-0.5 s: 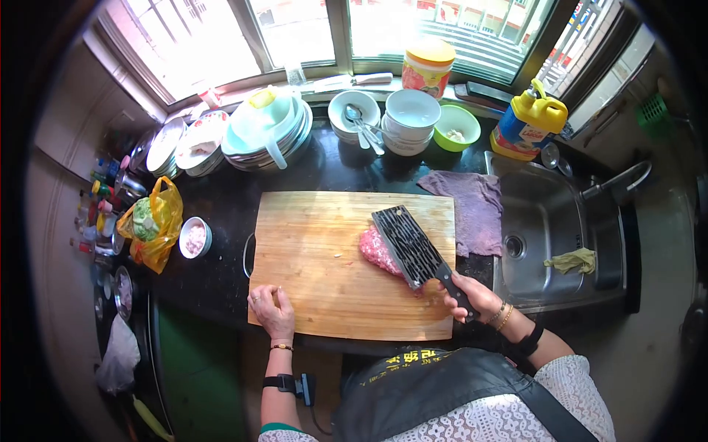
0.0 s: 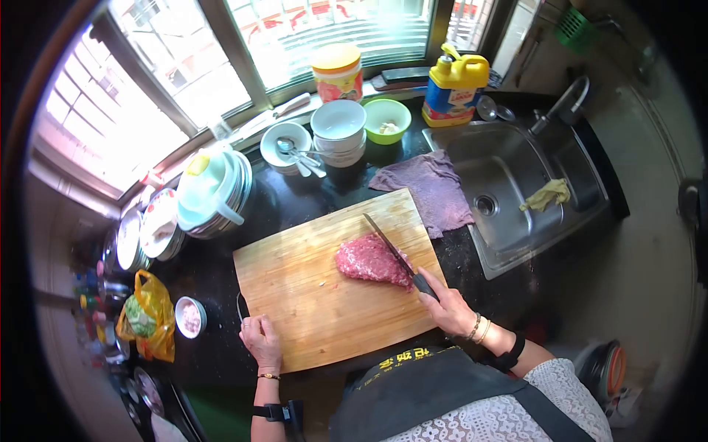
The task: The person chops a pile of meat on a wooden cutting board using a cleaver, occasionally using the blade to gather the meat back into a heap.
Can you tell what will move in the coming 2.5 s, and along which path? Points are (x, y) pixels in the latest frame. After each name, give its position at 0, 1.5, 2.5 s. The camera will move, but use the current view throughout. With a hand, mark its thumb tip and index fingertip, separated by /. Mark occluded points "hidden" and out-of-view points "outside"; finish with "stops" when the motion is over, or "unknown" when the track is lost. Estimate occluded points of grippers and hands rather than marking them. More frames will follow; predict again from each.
cleaver with black handle: (398, 255) (394, 263) (377, 257)
left hand: (264, 318)/(265, 323) (259, 291)/(257, 297) (262, 292)/(256, 299)
right hand: (425, 297)/(424, 265) (405, 311)/(410, 286) (391, 309)/(395, 284)

